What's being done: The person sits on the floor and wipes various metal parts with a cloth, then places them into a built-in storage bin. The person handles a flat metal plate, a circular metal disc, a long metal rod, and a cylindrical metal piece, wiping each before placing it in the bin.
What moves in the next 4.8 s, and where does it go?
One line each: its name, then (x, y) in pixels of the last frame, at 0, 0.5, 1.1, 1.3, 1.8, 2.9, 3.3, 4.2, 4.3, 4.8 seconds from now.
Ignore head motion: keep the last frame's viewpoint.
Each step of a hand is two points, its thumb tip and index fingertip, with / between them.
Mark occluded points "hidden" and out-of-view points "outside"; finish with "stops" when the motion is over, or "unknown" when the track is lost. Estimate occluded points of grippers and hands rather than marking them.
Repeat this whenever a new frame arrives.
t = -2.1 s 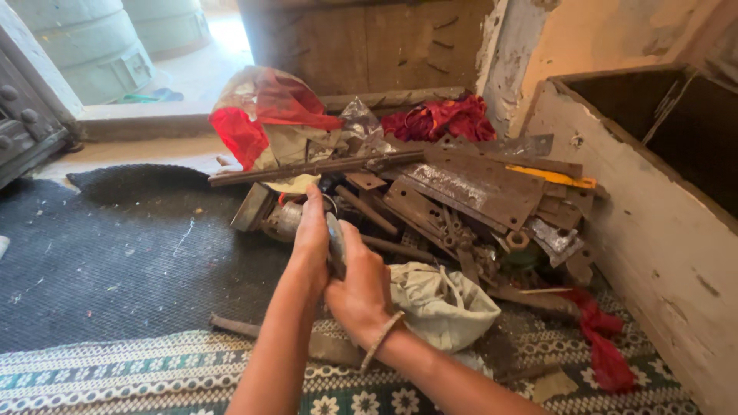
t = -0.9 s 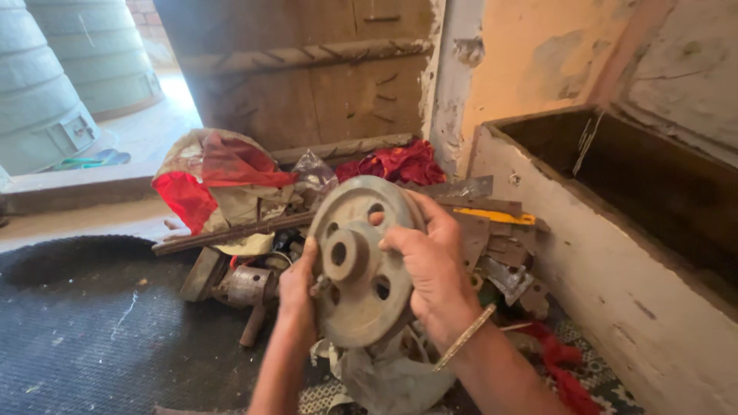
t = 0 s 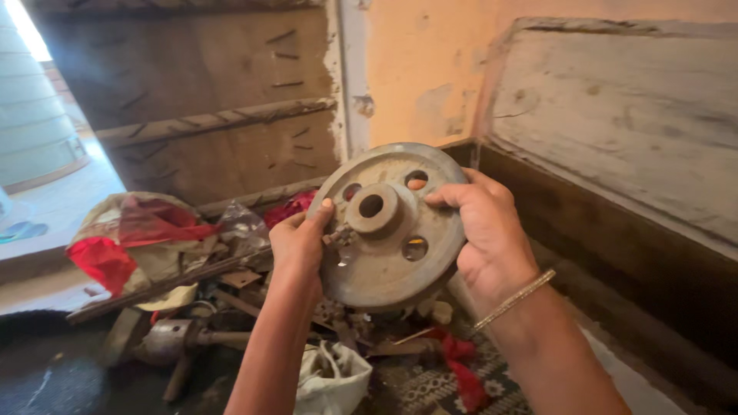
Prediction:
grey metal pulley wheel: (386, 226) (481, 181) (596, 215) (618, 224) (606, 232) (559, 256) (547, 266) (538, 274) (538, 275) (540, 285)
left hand: (328, 201)/(333, 211) (412, 149)/(400, 151) (524, 182)/(517, 188) (552, 186)/(542, 193) (547, 197)/(545, 211) (528, 225)/(514, 227) (513, 246)/(504, 243) (498, 248)/(495, 247) (497, 251)/(494, 249) (499, 260)/(496, 255)
right hand: (435, 196)/(427, 174) (550, 140)/(543, 138) (666, 183)/(651, 187) (695, 188)/(676, 191) (667, 197)/(650, 202) (602, 249)/(587, 251) (591, 254)/(583, 254) (576, 269)/(561, 269) (577, 267)/(561, 267) (577, 279)/(562, 280)

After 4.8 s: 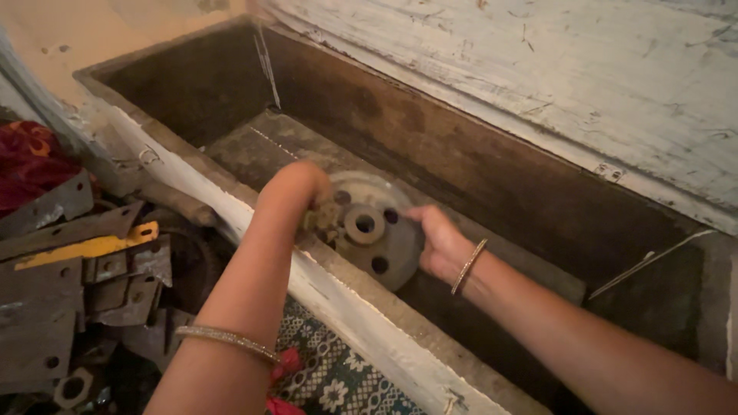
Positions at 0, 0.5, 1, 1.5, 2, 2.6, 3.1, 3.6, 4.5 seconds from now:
grey metal pulley wheel: (364, 229) (370, 237) (367, 236) (376, 242) (380, 248) (380, 247) (383, 254) (383, 254) hidden
left hand: (309, 205)/(307, 194) (310, 213)/(305, 197) (315, 192)/(308, 177) (314, 179)/(298, 156) (316, 187)/(318, 179) (318, 179)/(321, 173) (334, 182)/(331, 153) (279, 182)/(270, 148) outside
right hand: (406, 213)/(390, 216) (410, 227)/(408, 212) (407, 225)/(405, 210) (415, 247)/(420, 218) (423, 258)/(437, 237) (433, 252)/(428, 241) (423, 252)/(417, 205) (352, 194)/(329, 122) outside

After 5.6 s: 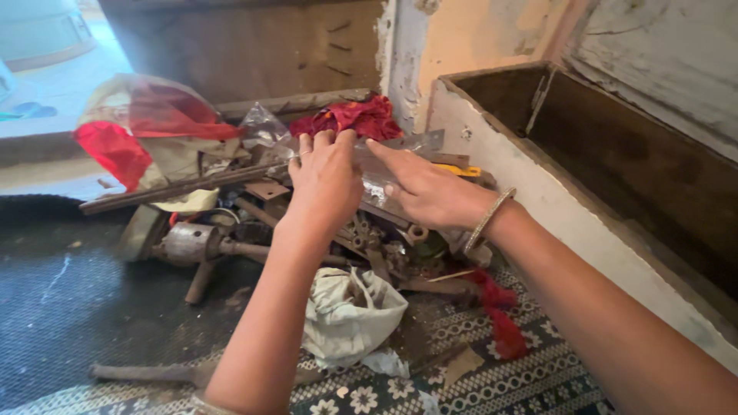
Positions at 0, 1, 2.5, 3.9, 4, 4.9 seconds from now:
long rusty flat metal bar: (201, 376) (201, 376) (179, 373) (141, 300) (130, 291) (107, 316)
left hand: (353, 171)/(349, 139) (241, 227)/(235, 199) (176, 333)/(158, 325) (88, 220)/(89, 219) (79, 200)/(85, 196) (101, 191)/(80, 173)
right hand: (388, 191)/(376, 140) (253, 253)/(242, 188) (171, 390)/(165, 350) (164, 331)/(165, 293) (156, 322)/(157, 278) (286, 358)/(274, 299)

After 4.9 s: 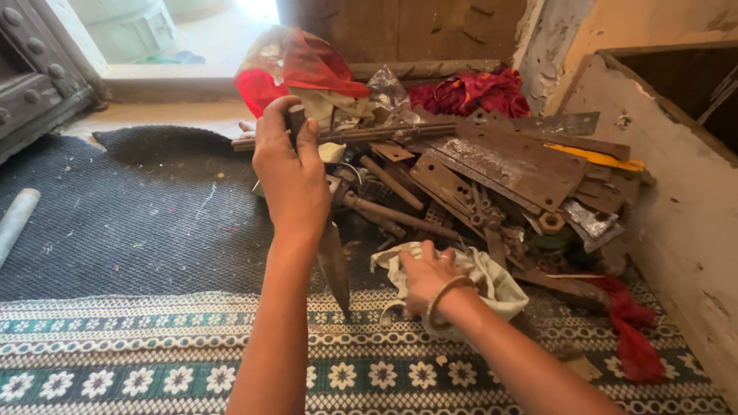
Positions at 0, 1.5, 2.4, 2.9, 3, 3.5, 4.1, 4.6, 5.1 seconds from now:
long rusty flat metal bar: (326, 233) (314, 228) (294, 226) (298, 238) (300, 234) (330, 252) (337, 244) (311, 211) (317, 129)
off-white wiping cloth: (467, 286) (367, 240) (347, 248) (316, 219) (329, 253) (367, 174) (349, 223) (356, 290) (355, 153)
left hand: (309, 123)/(296, 104) (311, 110)/(299, 112) (289, 110)/(286, 118) (291, 105)/(297, 99) (295, 115)/(291, 116) (319, 120)/(329, 127) (323, 118)/(332, 115) (319, 152)/(324, 154) (300, 80)/(322, 91)
right hand: (412, 314)/(403, 257) (370, 228)/(348, 197) (354, 228)/(330, 199) (304, 241)/(294, 178) (336, 268)/(314, 227) (364, 164)/(358, 128) (331, 220)/(331, 167) (366, 289)/(342, 242) (338, 170)/(338, 130)

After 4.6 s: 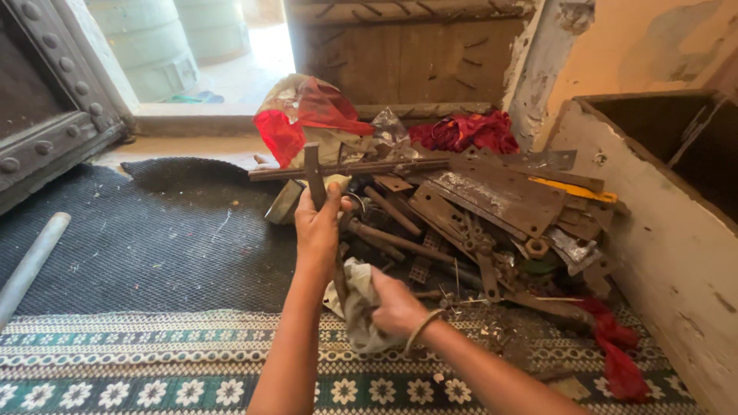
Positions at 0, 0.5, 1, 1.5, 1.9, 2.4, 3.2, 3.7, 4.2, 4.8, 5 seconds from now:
long rusty flat metal bar: (327, 231) (339, 167) (321, 179) (302, 174) (317, 180) (322, 170) (314, 179) (292, 182) (316, 169) (349, 148) (389, 143)
off-white wiping cloth: (362, 307) (365, 185) (401, 262) (379, 229) (373, 221) (358, 209) (396, 224) (435, 279) (435, 292) stops
left hand: (335, 182)/(339, 184) (325, 128)/(341, 135) (276, 124)/(293, 135) (244, 132)/(275, 146) (289, 140)/(301, 156) (302, 133)/(319, 143) (303, 147)/(312, 155) (271, 149)/(272, 148) (305, 141)/(317, 126) (337, 111)/(351, 97) (380, 86)/(382, 96)
right hand: (371, 304)/(351, 262) (352, 197)/(352, 165) (382, 262)/(382, 233) (372, 251)/(366, 199) (353, 214)/(355, 176) (374, 228)/(357, 163) (348, 187)/(344, 170) (411, 204)/(404, 206) (364, 183)/(377, 201) (420, 218)/(429, 192) (448, 207)/(451, 189)

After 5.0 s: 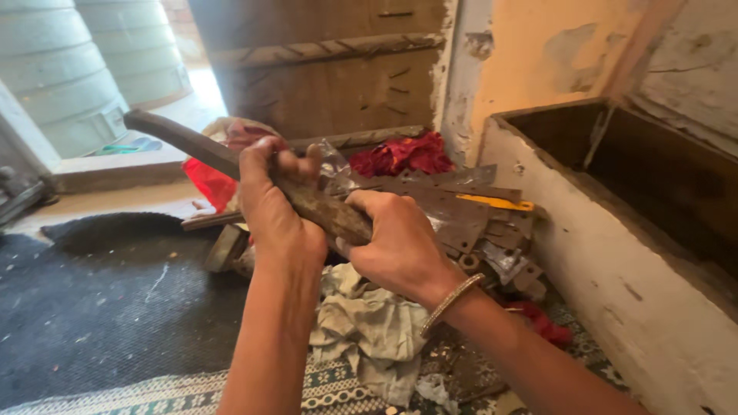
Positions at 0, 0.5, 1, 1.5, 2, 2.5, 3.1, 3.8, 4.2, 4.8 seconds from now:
long rusty flat metal bar: (279, 187) (392, 185) (544, 150) (709, 155) outside outside outside outside outside outside
left hand: (262, 134)/(267, 143) (221, 121)/(263, 127) (407, 100)/(404, 105) (603, 112)/(548, 111) (733, 143)/(619, 137) outside/(666, 169) outside/(667, 197) outside/(708, 198) outside/(726, 195) outside
right hand: (345, 241)/(348, 222) (466, 230)/(469, 191) (623, 177)/(673, 156) outside outside outside outside outside outside outside

